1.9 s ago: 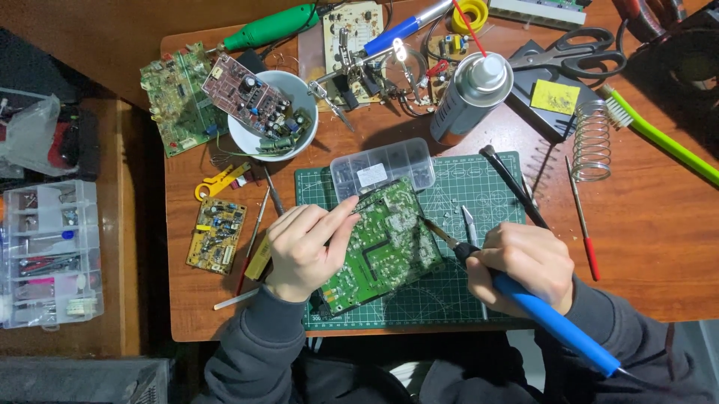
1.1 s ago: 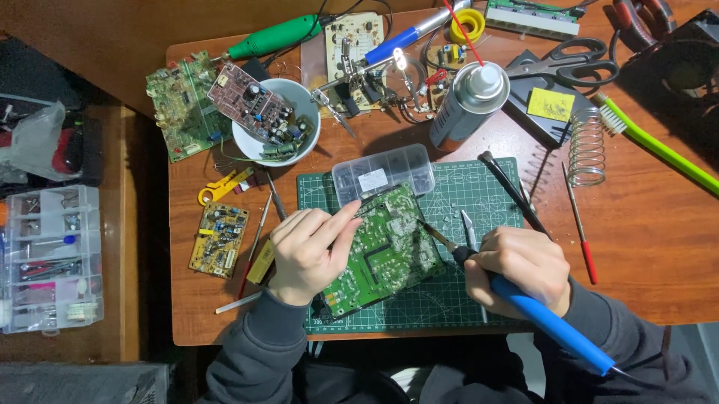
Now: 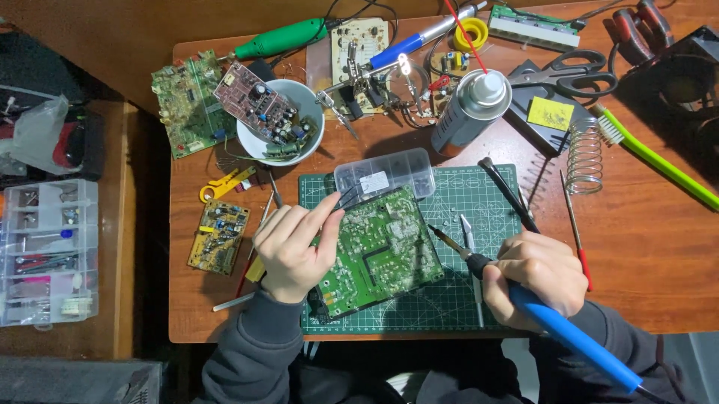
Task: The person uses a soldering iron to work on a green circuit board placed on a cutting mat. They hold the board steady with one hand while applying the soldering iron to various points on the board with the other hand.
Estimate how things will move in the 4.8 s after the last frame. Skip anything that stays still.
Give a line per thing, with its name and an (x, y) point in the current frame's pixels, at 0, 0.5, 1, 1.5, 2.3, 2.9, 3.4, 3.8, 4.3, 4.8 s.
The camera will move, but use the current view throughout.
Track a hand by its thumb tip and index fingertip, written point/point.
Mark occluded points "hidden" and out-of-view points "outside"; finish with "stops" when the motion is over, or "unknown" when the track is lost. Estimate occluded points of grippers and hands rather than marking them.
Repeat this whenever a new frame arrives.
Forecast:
blue-handled soldering iron: (530, 304) (522, 310) (529, 303) (517, 301) (514, 296) (513, 296) (517, 298) (526, 300) (515, 297) (521, 306)
black tweezers: (338, 203) (347, 208) (350, 210) (354, 212) (358, 213) stops
left hand: (341, 210)/(340, 198) (346, 216)/(345, 203) (349, 218)/(348, 204) (354, 221)/(352, 206) (357, 221)/(357, 206) stops
right hand: (487, 266)/(493, 279) (485, 277)/(501, 295) (491, 266)/(503, 286) (473, 262)/(486, 278) (473, 260)/(487, 274) (472, 261)/(484, 276) (476, 262)/(488, 277) (483, 262)/(492, 277) (471, 262)/(482, 275) (478, 267)/(486, 279)

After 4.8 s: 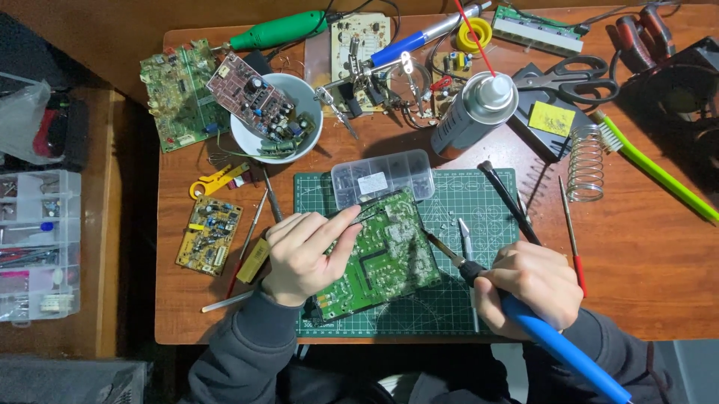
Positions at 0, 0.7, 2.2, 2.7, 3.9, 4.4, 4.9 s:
blue-handled soldering iron: (522, 314) (521, 316) (509, 323) (507, 320) (506, 324) (505, 321) (509, 326)
right hand: (479, 274)/(486, 286) (479, 281)/(484, 288) (475, 293)/(468, 291) (475, 290)/(471, 291) (471, 297)/(468, 297) stops

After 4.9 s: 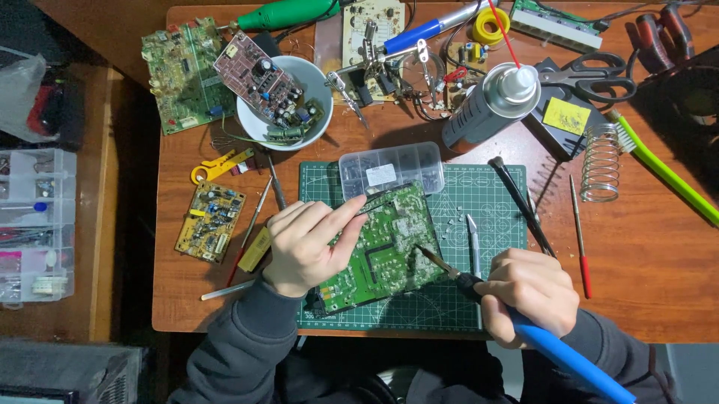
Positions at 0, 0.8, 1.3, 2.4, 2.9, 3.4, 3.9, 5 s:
blue-handled soldering iron: (520, 325) (521, 327) (523, 336) (521, 336) (523, 331) (543, 328) (520, 350) (505, 344)
right hand: (484, 293)/(481, 294) (487, 296)/(483, 297) (491, 303)/(485, 304) (492, 312)/(485, 304) (494, 304)/(487, 300) (523, 304)/(507, 299) (489, 321)/(481, 321) (477, 325)/(473, 320)

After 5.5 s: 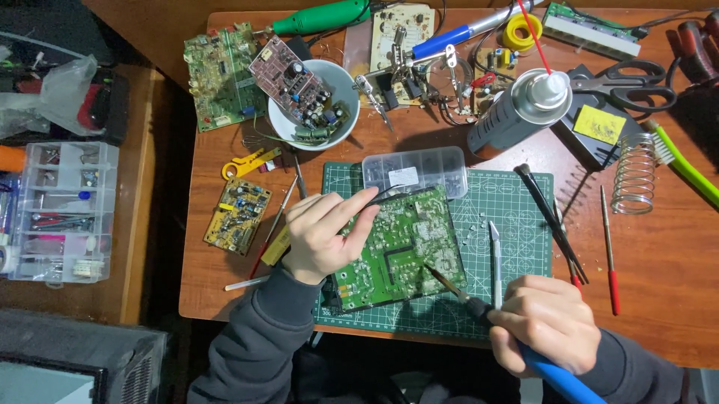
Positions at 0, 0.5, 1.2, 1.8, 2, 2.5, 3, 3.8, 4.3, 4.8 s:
blue-handled soldering iron: (526, 352) (540, 356) (581, 369) (557, 353) (547, 349) (535, 343) stops
black tweezers: (376, 198) (381, 201) (388, 264) (395, 273) (391, 273) (389, 272) (385, 266) (384, 272) stops
left hand: (375, 208)/(374, 191) (381, 210)/(380, 193) (386, 272)/(385, 258) (395, 277)/(394, 266) (391, 276)/(390, 267) (389, 278)/(386, 268) (387, 271)/(383, 261) (384, 276)/(381, 266) stops
right hand: (489, 320)/(490, 323) (514, 323)/(509, 329) (554, 335)/(544, 335) (530, 318)/(523, 327) (518, 319)/(513, 321) (501, 316)/(498, 316) (501, 309)/(501, 318) (502, 307)/(503, 316) (505, 309)/(507, 321) (502, 312)/(500, 319)

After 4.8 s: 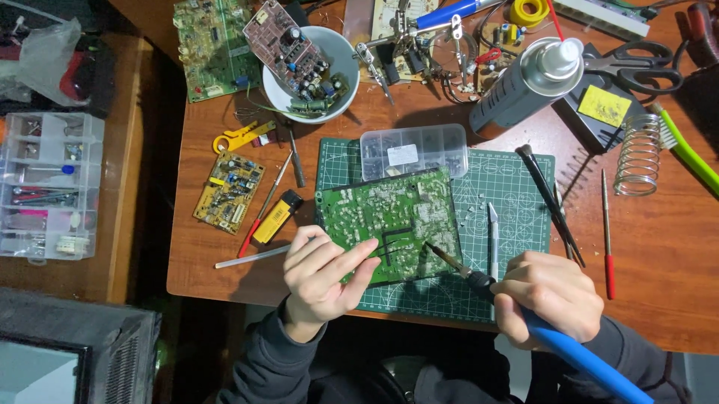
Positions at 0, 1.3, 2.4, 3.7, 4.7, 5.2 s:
blue-handled soldering iron: (529, 321) (532, 322) (534, 322) (534, 330) (525, 343) (522, 343)
right hand: (501, 291)/(498, 299) (499, 290)/(498, 297) (503, 290)/(502, 301) (502, 302)/(498, 305) (494, 312)/(492, 318) (490, 313)/(489, 316)

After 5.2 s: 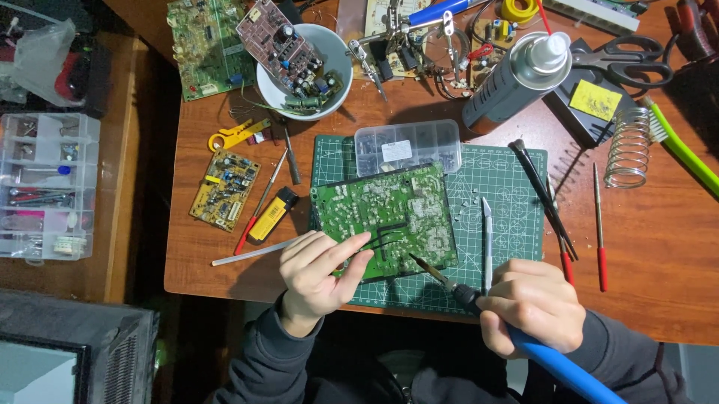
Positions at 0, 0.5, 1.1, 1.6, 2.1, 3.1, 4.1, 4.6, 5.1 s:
blue-handled soldering iron: (515, 333) (503, 324) (504, 325) (500, 323) (497, 324) (499, 331) (500, 332) (503, 331) (506, 329)
right hand: (483, 304)/(482, 308) (467, 301)/(468, 296) (467, 301)/(469, 299) (463, 301)/(464, 296) (461, 302)/(463, 296) (455, 314)/(461, 302) (458, 313)/(464, 303) (463, 312)/(468, 299) (468, 305)/(469, 296)

